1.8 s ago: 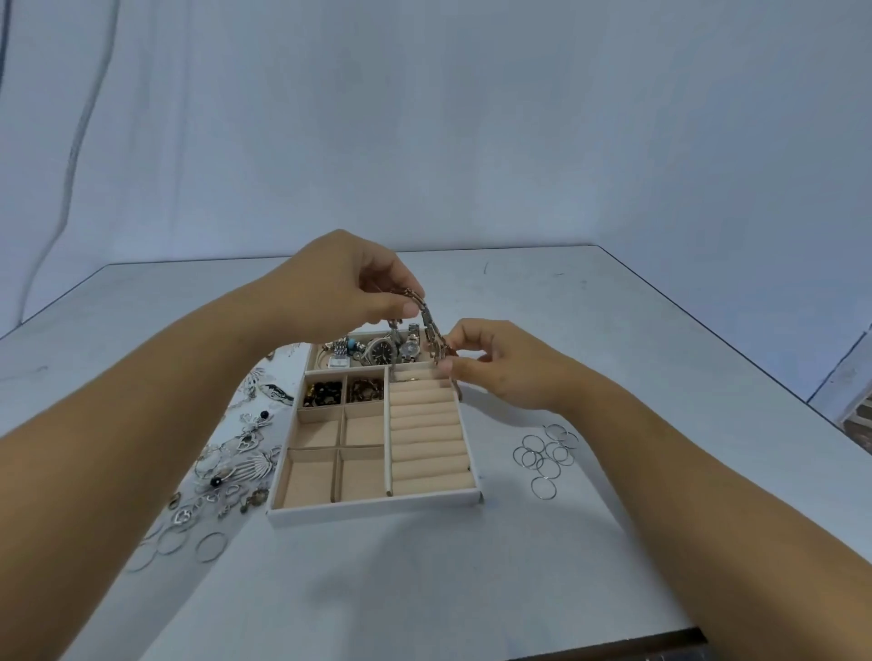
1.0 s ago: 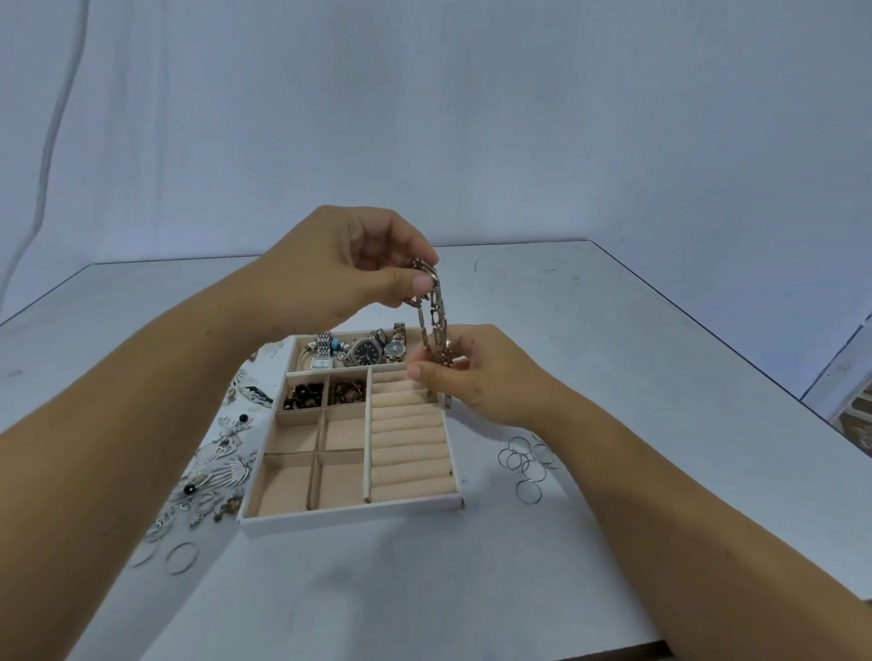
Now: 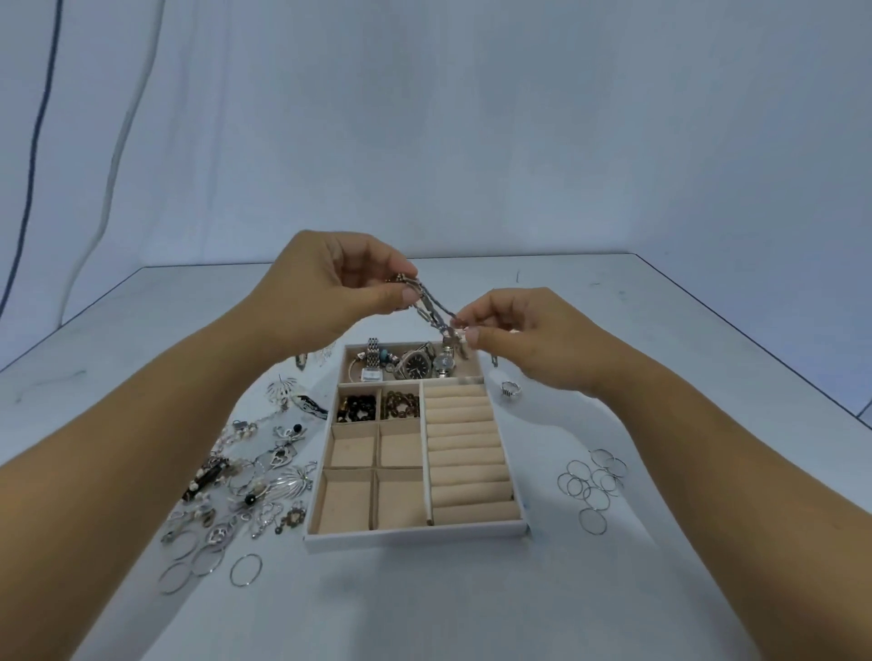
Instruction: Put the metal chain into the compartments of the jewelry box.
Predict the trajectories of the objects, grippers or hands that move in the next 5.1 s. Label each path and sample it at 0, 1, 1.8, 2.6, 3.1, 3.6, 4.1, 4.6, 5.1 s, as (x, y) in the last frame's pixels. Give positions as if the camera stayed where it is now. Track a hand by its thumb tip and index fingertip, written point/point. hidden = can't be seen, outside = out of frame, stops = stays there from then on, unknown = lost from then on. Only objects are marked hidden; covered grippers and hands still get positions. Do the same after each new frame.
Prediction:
multi-strand metal link chain: (433, 311) (417, 330) (406, 359) (404, 362) (408, 362) (416, 368) (411, 371) (408, 371) (404, 372)
left hand: (420, 299)/(418, 275) (383, 338)/(381, 320) (370, 367)/(379, 356) (377, 367)/(385, 359) (395, 369)/(397, 357) (396, 365)/(391, 368) (396, 367)/(390, 378) (270, 367)/(278, 349) (158, 425)/(178, 409)
right hand: (463, 334)/(452, 329) (449, 338)/(445, 336) (433, 354)/(432, 357) (434, 344)/(430, 347) (427, 343)/(422, 344) (444, 347)/(437, 342) (437, 361)/(422, 365) (376, 385)/(374, 371) (226, 439)/(231, 414)

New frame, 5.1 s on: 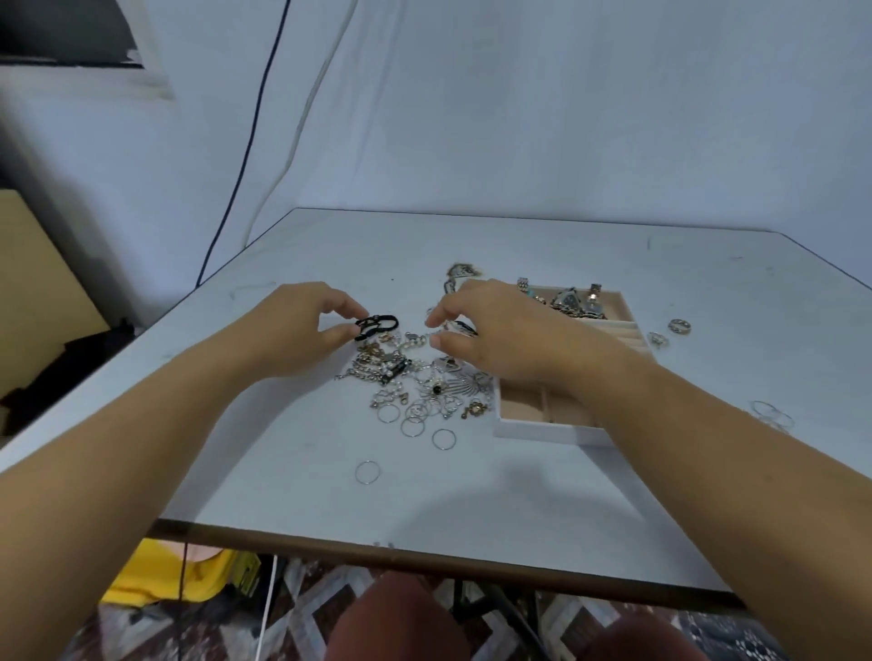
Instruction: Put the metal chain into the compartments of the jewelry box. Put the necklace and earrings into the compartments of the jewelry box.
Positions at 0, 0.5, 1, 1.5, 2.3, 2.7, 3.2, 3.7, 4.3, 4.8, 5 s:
black cord bracelet: (375, 326) (376, 323) (372, 325) (362, 317) (361, 321) (368, 315) (435, 287) (516, 320) (527, 347) (529, 356) (530, 354)
white pearl bracelet: hidden (399, 363) (399, 363) (396, 364) (390, 364) (393, 324) (505, 271) (613, 266) (615, 273) (609, 278) (608, 281)
left hand: (360, 322)/(371, 313) (363, 333)/(366, 334) (357, 333)/(359, 335) (346, 322)/(349, 325) (342, 325)/(345, 326) (347, 320)/(353, 322) (412, 296)/(422, 293) (499, 301)/(506, 303) (541, 332)/(546, 334) (544, 371)/(532, 356) (544, 367)/(513, 338)
right hand: (428, 334)/(423, 319) (428, 344)/(426, 340) (415, 346)/(412, 339) (380, 365)/(367, 355) (378, 365)/(380, 363) (391, 305)/(393, 306) (508, 245)/(513, 246) (621, 245)/(624, 240) (620, 256)/(619, 249) (613, 262)/(613, 252) (610, 265)/(611, 256)

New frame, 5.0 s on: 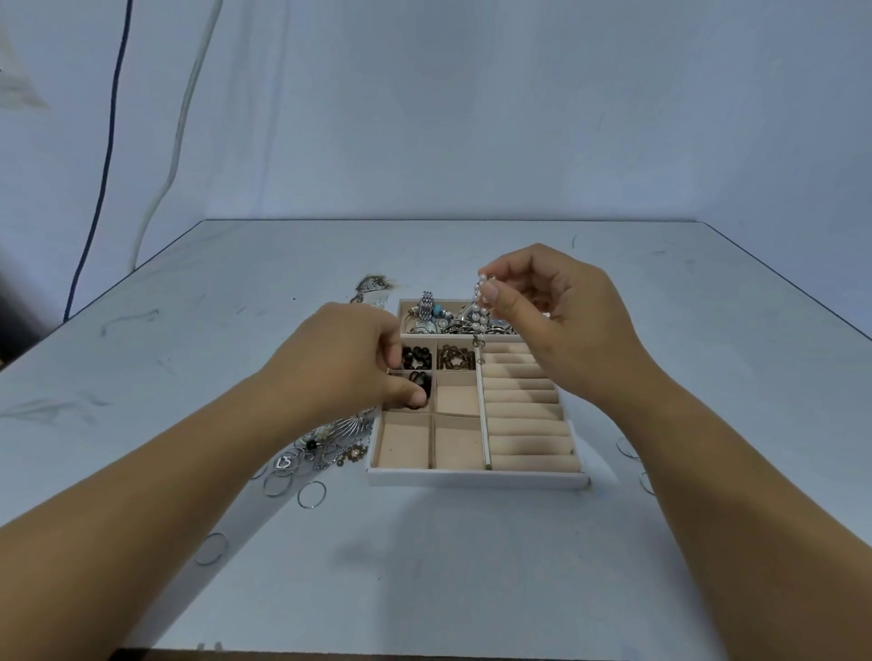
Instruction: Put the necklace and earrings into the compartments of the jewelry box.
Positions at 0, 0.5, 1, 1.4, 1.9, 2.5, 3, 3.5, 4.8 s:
black cord bracelet: (420, 383) (417, 390) (395, 400) stops
white pearl bracelet: (480, 305) (467, 312) (410, 326) (404, 374) (401, 397) (399, 398) stops
silver chain bracelet with black plate: (273, 416) (273, 416) (273, 416) (273, 416) (273, 416) (273, 416) (273, 416) (278, 412) (226, 316)
left hand: (432, 399)/(397, 368) (418, 399)/(421, 369) (355, 438)/(369, 376) (352, 439)/(367, 380) (353, 440)/(365, 380) (354, 438)/(367, 379) (278, 350)/(301, 333) (256, 416)/(259, 408) (201, 284)/(194, 283)
right hand: (482, 286)/(482, 277) (471, 291)/(468, 282) (418, 299)/(413, 292) (406, 348)/(402, 344) (396, 380)/(396, 381) (419, 386)/(402, 394) (387, 363)/(375, 369) (304, 401)/(300, 395) (367, 427)/(354, 377)

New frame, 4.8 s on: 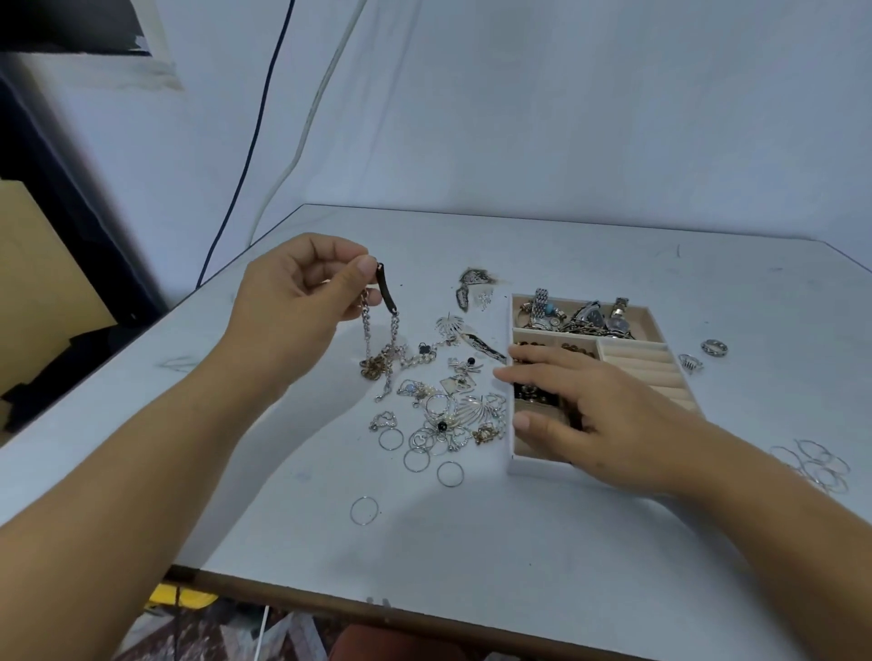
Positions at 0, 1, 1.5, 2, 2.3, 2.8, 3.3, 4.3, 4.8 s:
silver chain bracelet with black plate: (384, 293) (382, 289) (385, 289) (388, 312) (363, 308) (363, 343) (348, 338) (386, 305) (602, 225)
pearl bracelet with black clover charm: (421, 353) (421, 353) (421, 353) (421, 353) (421, 353) (421, 353) (421, 353) (473, 302) (651, 322)
left hand: (370, 261)/(366, 259) (364, 283)/(370, 295) (378, 295)/(395, 290) (369, 299)/(401, 302) (352, 296)/(379, 303) (354, 332)/(375, 331) (339, 333)/(347, 312) (381, 296)/(382, 287) (595, 216)/(595, 192)
right hand: (514, 414)/(489, 365) (515, 418)/(489, 367) (516, 418)/(490, 367) (512, 416)/(490, 367) (516, 419)/(490, 369) (505, 411)/(491, 377) (438, 354)/(422, 347) (478, 278)/(476, 281) (657, 299)/(654, 302)

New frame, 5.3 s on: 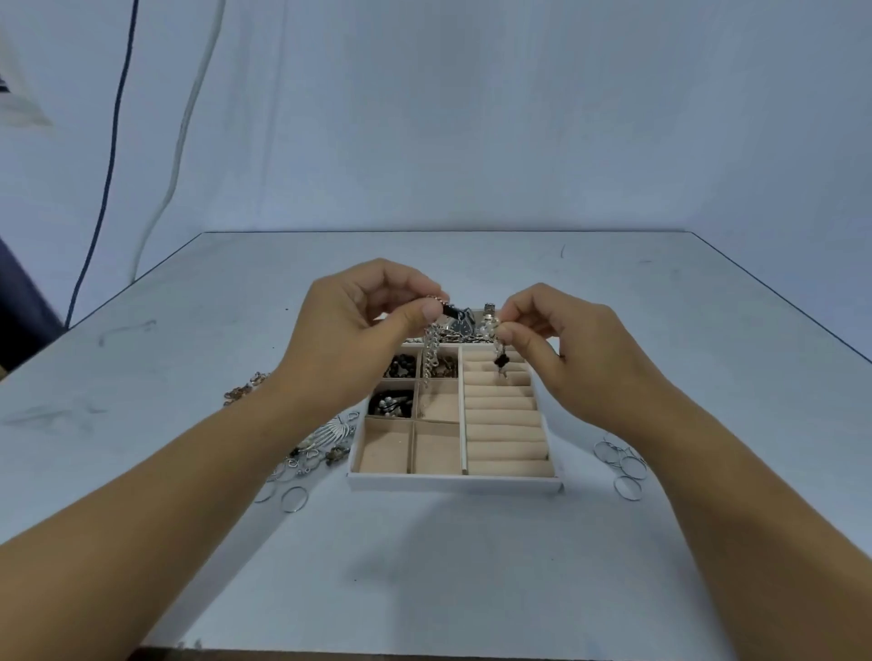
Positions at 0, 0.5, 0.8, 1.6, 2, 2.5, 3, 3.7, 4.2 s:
silver chain bracelet with black plate: (443, 313) (437, 385) (436, 391) (434, 408) stops
pearl bracelet with black clover charm: (501, 350) (498, 345) (490, 349) (431, 378) (429, 401) hidden hidden hidden (436, 400)
gold link chain: (238, 394) (238, 394) (238, 394) (238, 394) (238, 394) (241, 395) (244, 396) (242, 395) (280, 345)
thin silver chain: (259, 380) (259, 380) (259, 380) (259, 380) (259, 380) (259, 380) (259, 380) (260, 366) (380, 348)
left hand: (440, 308)/(438, 293) (439, 373)/(444, 369) (460, 395)/(461, 396) (396, 430)/(404, 359) (395, 429)/(404, 360) (324, 377)/(332, 338) (228, 398)/(231, 384) (224, 398)/(218, 398) (251, 326)/(239, 321)
right hand: (500, 327)/(499, 328) (500, 320)/(498, 320) (491, 324)/(490, 323) (434, 369)/(436, 369) (431, 386)/(431, 378) (400, 386)/(396, 381) (269, 382)/(260, 365) (265, 361)/(273, 359) (380, 341)/(380, 338)

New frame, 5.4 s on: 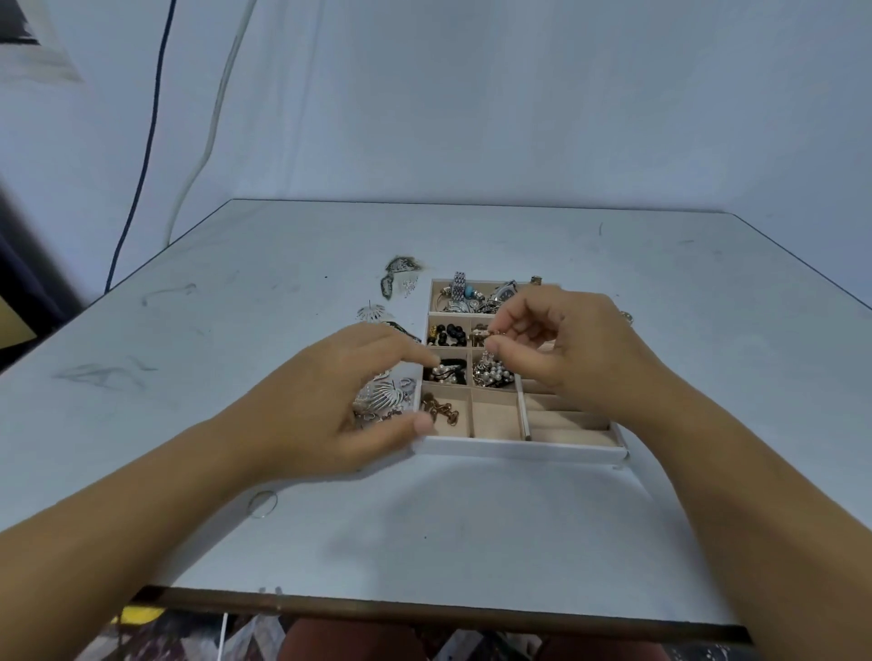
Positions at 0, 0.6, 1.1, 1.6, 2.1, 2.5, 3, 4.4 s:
thin silver chain: (488, 349) (444, 402) (436, 419) hidden hidden hidden hidden hidden
silver hoop earring: hidden hidden hidden hidden hidden (365, 394) (342, 386) (250, 367)
left hand: (431, 412)/(439, 358) (400, 471)/(413, 370) (397, 460)/(407, 367) (317, 393)/(336, 384) (363, 390)/(367, 380) (375, 403)/(375, 381) (359, 386)/(363, 371) (252, 361)/(249, 354)
right hand: (485, 346)/(492, 337) (441, 403)/(447, 395) (432, 415)/(436, 415) (404, 385)/(402, 382) (377, 378)/(378, 371) (385, 381)/(387, 380) (384, 396)/(388, 339) (313, 390)/(320, 366)

